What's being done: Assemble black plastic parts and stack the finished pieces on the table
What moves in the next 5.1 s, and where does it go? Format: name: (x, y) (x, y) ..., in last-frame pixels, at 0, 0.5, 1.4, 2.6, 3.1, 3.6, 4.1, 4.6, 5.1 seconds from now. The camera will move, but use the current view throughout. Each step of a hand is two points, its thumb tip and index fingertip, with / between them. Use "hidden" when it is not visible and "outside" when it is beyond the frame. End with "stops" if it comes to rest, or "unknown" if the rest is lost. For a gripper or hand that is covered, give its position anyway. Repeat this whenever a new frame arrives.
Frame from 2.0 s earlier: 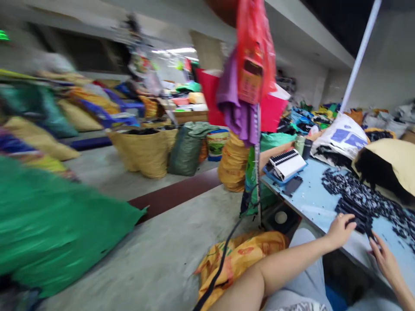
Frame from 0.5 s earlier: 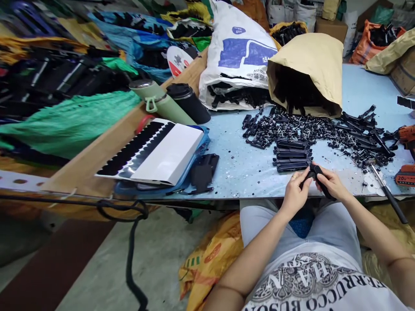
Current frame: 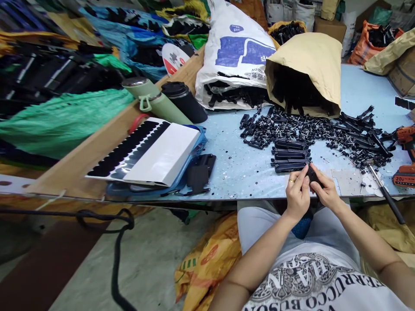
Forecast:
black plastic channel housing: (313, 176) (305, 188) (297, 182) (293, 184) (292, 184) (293, 184) (305, 181) (305, 181) (300, 184)
long black plastic arm: hidden hidden (332, 164) (321, 189) (319, 187) (319, 184) (330, 185) stops
left hand: (306, 179)/(308, 166) (299, 189)/(313, 182) (304, 185)/(306, 178) (316, 197)/(310, 179) (313, 194)/(308, 178) (312, 191)/(308, 179) (325, 152)/(328, 150) (311, 149)/(313, 149) (283, 180)/(288, 182)
right hand: (312, 184)/(309, 165) (367, 148)/(362, 145) (335, 161)/(336, 159) (321, 193)/(327, 188) (320, 190)/(326, 186) (320, 188)/(325, 183) (354, 176)/(359, 176) (325, 172)/(324, 173) (318, 183)/(316, 181)

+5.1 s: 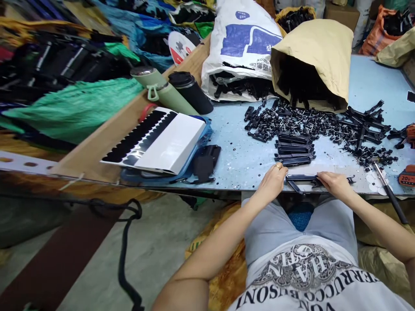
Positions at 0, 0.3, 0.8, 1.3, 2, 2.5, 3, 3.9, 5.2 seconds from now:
black plastic channel housing: (302, 178) (303, 178) (310, 175) (335, 236) (292, 162) stops
long black plastic arm: (331, 181) (331, 181) (329, 179) (354, 245) hidden hidden hidden hidden hidden
black plastic channel housing: hidden hidden hidden hidden hidden (314, 105) (329, 160) (328, 172) (311, 181)
short black plastic lever: hidden hidden hidden hidden hidden hidden (265, 117) (306, 170) hidden
left hand: (284, 173)/(289, 176) (287, 177)/(292, 179) (314, 183)/(306, 175) (311, 243)/(331, 215) (303, 165)/(302, 149) unknown
right hand: (319, 178)/(317, 176) (320, 179)/(315, 175) (326, 184)/(335, 177) (333, 211)/(312, 201) (302, 105)/(305, 100) (313, 98)/(313, 105) (326, 150)/(323, 145) (325, 169)/(329, 156) (359, 133)/(367, 127)

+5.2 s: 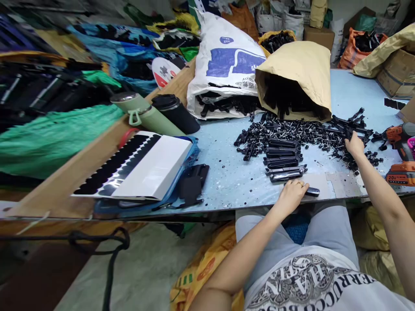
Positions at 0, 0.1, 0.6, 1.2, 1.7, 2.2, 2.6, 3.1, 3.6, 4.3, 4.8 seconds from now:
black plastic channel housing: (305, 189) (299, 184) (293, 185) (291, 186) (300, 185) (300, 185) (300, 185) (300, 185) (299, 189) (302, 188) (303, 186)
long black plastic arm: (348, 134) (341, 136) (318, 194) (315, 187) (328, 185) (328, 185) (328, 185) (328, 185) (328, 185) (327, 186) (321, 187)
left hand: (300, 189)/(307, 186) (295, 186)/(302, 182) (315, 200)/(310, 184) (315, 198)/(307, 184) (309, 142)/(311, 143) (284, 178)/(282, 185) (287, 180)/(285, 187) (286, 184)/(282, 180) (295, 201)/(292, 204) (313, 195)/(309, 184) (310, 195)/(304, 183)
right hand: (346, 138)/(352, 132) (340, 146)/(340, 138) (321, 198)/(325, 193) (320, 190)/(323, 187) (329, 145)/(327, 145) (321, 153)/(320, 151) (318, 171)/(318, 172) (314, 183)/(314, 183) (287, 196)/(282, 186) (320, 196)/(312, 183) (322, 190)/(326, 181)

